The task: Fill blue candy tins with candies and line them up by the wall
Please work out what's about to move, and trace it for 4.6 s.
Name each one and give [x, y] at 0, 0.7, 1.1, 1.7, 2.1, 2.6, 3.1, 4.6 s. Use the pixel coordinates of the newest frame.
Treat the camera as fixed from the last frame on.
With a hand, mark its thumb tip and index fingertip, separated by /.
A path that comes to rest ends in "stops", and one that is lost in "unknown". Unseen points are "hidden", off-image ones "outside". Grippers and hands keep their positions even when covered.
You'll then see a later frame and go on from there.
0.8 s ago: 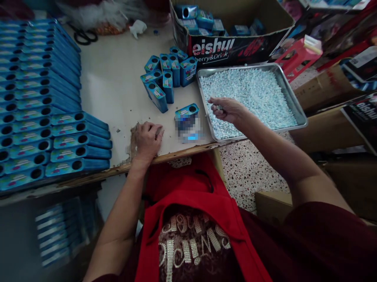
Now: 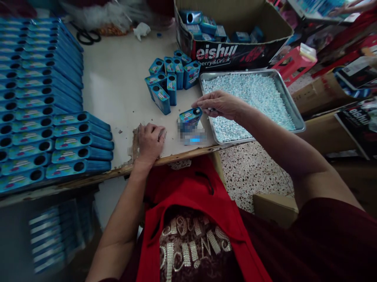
blue candy tin: [190, 120] [150, 84] [88, 100] [83, 111] [94, 107] stops
blue candy tin: [161, 99] [161, 99] [159, 99] [189, 120] [191, 122] stops
left hand: [163, 133]/[164, 129] [154, 94]/[146, 79] [93, 101]/[94, 90] [114, 131]/[114, 123] [123, 131]/[130, 106] [148, 135]/[149, 124] [188, 132]/[181, 111] [168, 118]/[163, 118]
right hand: [190, 105]/[194, 105] [192, 98]/[181, 90] [165, 95]/[160, 93] [193, 120]/[198, 119] [224, 125]/[221, 116] [231, 91]/[231, 99] [230, 85]/[232, 97] [229, 90]/[237, 91]

